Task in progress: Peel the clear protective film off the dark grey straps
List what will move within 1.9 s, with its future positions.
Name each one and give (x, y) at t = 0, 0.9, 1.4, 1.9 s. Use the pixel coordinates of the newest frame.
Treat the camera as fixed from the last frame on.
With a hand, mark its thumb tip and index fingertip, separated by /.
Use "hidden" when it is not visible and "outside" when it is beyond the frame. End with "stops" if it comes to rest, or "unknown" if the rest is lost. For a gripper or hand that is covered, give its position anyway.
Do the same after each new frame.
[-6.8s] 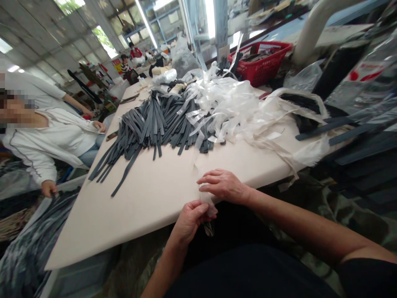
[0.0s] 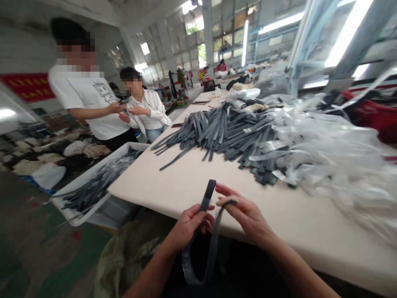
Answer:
dark grey strap: (202, 286) (200, 269) (191, 233) hidden
clear plastic film sleeve: (189, 272) (194, 276) (173, 241) hidden
left hand: (207, 212)/(214, 209) (181, 210)/(188, 213) (111, 236)/(119, 237) (55, 192)/(66, 194)

